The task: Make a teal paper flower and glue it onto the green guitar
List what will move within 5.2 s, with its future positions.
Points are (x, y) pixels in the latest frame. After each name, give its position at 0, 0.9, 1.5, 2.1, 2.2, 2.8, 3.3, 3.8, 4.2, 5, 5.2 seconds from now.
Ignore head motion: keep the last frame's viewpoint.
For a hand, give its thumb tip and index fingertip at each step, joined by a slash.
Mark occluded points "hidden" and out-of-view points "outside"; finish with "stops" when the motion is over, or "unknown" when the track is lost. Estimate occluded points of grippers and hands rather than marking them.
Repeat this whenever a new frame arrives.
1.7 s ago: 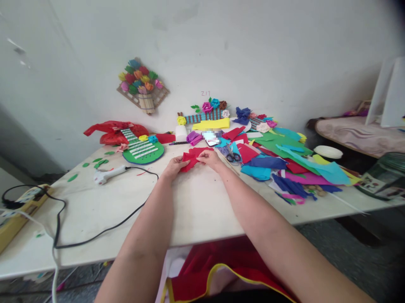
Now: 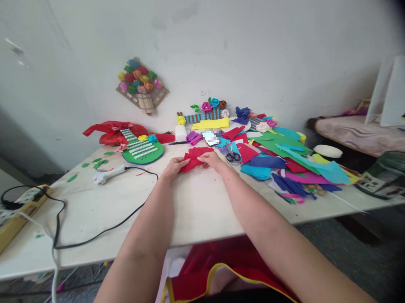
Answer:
right hand: (196, 158)/(199, 160) (196, 155)/(199, 160) (192, 165)/(201, 164) (196, 157)/(203, 159) (197, 156)/(202, 157) (197, 156)/(199, 157) (197, 155)/(200, 157) (195, 157)/(202, 159) (194, 160)/(203, 161) (190, 165)/(197, 164) (190, 164)/(197, 164)

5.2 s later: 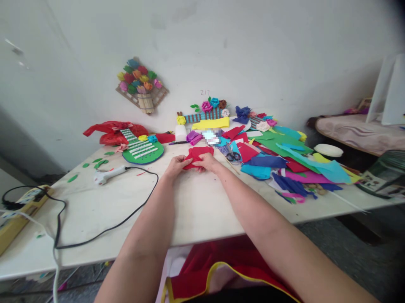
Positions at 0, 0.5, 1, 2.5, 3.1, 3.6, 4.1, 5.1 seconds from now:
left hand: (193, 159)/(190, 163) (191, 158)/(188, 162) (189, 157)/(186, 161) (189, 159)/(189, 161) (190, 162)/(190, 160) (188, 162)/(189, 159) (185, 158)/(190, 159) (189, 156)/(188, 163)
right hand: (190, 164)/(198, 163) (193, 155)/(196, 164) (192, 161)/(199, 164) (193, 160)/(198, 160) (194, 159)/(193, 156) stops

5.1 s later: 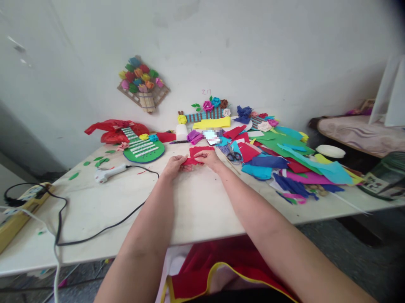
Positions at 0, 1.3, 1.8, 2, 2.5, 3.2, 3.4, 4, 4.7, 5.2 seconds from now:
right hand: (194, 159)/(194, 157) (196, 151)/(194, 157) (195, 156)/(198, 161) stops

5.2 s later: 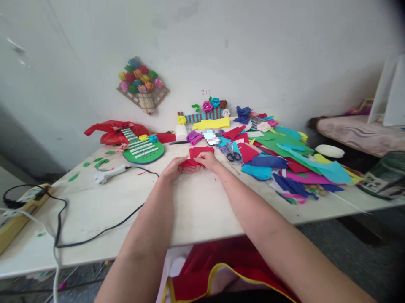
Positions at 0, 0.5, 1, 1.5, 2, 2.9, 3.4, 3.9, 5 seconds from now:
left hand: (188, 158)/(194, 164) (191, 159)/(192, 164) (193, 162)/(191, 164) (195, 162)/(191, 164) (196, 164)/(192, 166) (197, 163)/(192, 166) (195, 162)/(192, 164) (196, 162)/(192, 165) (195, 159)/(192, 162)

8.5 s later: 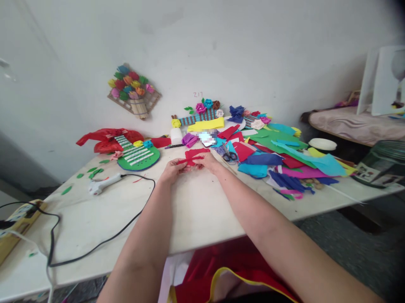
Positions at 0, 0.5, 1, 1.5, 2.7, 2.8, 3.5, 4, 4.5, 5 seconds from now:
left hand: (188, 164)/(186, 162) (186, 164)/(187, 160) (183, 164)/(186, 160) (184, 161)/(187, 160) (191, 164)/(187, 170) (190, 164)/(187, 170) (191, 164)/(185, 170) (192, 164)/(186, 170) (188, 161)/(184, 167) (192, 162)/(189, 167)
right hand: (191, 161)/(192, 159) (193, 161)/(191, 158) (195, 161)/(192, 159) (195, 158)/(192, 159) (190, 163)/(189, 162) (190, 163)/(190, 163) (191, 160)/(197, 164) (191, 160)/(197, 164) (198, 149)/(196, 158) (191, 159)/(195, 161)

